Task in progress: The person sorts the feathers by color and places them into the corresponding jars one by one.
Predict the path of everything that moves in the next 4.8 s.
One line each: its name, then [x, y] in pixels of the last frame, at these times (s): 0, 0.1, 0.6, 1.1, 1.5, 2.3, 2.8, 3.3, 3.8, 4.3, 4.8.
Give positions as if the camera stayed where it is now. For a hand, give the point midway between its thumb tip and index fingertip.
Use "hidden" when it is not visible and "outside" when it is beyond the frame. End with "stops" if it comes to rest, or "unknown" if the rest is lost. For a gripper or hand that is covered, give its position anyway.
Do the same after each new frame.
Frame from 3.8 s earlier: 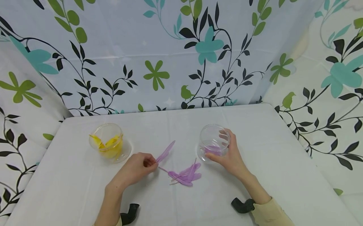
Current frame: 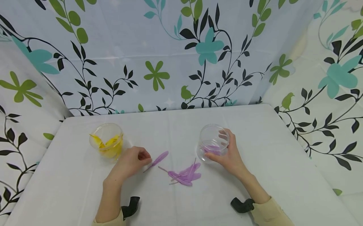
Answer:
purple feather: [159, 159] [159, 159] [158, 158] [158, 157] [154, 154] [156, 147] [172, 142] [199, 134] [208, 134] [209, 133] [212, 148]
left hand: [148, 160] [146, 164] [142, 171] [141, 171] [142, 170] [148, 164] [167, 162] [185, 154] [195, 151] [194, 147] [197, 143]

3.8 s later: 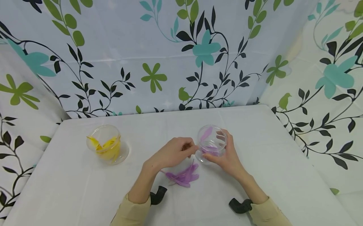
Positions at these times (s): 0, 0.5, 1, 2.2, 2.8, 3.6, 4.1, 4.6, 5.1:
purple feather: [206, 135] [206, 134] [210, 149] hidden hidden hidden hidden hidden hidden
purple feather: [177, 180] [177, 180] [177, 180] [177, 180] [178, 176] [180, 165] [180, 154] [185, 146] [194, 145]
left hand: [192, 152] [192, 148] [195, 145] [157, 169] [156, 172] [156, 166] [158, 158] [161, 153] [171, 145]

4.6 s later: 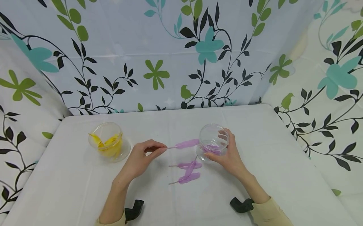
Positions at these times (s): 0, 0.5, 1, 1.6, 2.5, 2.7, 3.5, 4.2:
purple feather: [187, 144] [196, 143] [205, 141] [213, 140] hidden hidden hidden hidden
left hand: [163, 150] [173, 142] [180, 138] [197, 140] [184, 151] [177, 154] [167, 167] [167, 163]

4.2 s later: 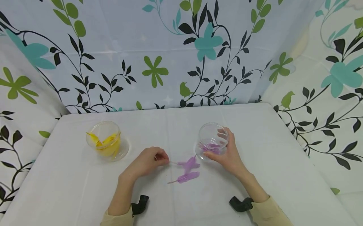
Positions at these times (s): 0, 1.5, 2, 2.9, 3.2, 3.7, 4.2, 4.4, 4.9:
purple feather: [188, 164] [188, 152] [193, 147] [203, 138] [211, 135] [215, 142] [215, 146] hidden hidden
left hand: [165, 162] [164, 151] [167, 147] [180, 139] [187, 137] [197, 139] [198, 143] [192, 145] [173, 162]

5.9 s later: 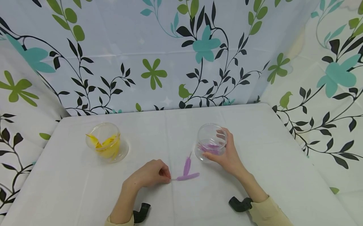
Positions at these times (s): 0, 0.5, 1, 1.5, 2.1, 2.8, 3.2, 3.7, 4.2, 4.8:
purple feather: [188, 177] [190, 173] [193, 172] [197, 159] [203, 143] [210, 140] [211, 142] [211, 144] hidden hidden
left hand: [167, 181] [169, 176] [171, 166] [174, 158] [180, 147] [189, 142] [193, 142] [197, 142] [191, 143] [189, 152]

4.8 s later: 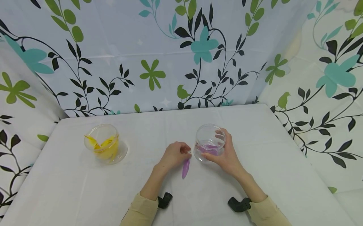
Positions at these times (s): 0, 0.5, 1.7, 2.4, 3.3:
purple feather: [185, 168] [182, 169] [181, 179] [187, 173] [183, 146]
left hand: [187, 153] [185, 156] [175, 164] [173, 169] [168, 150]

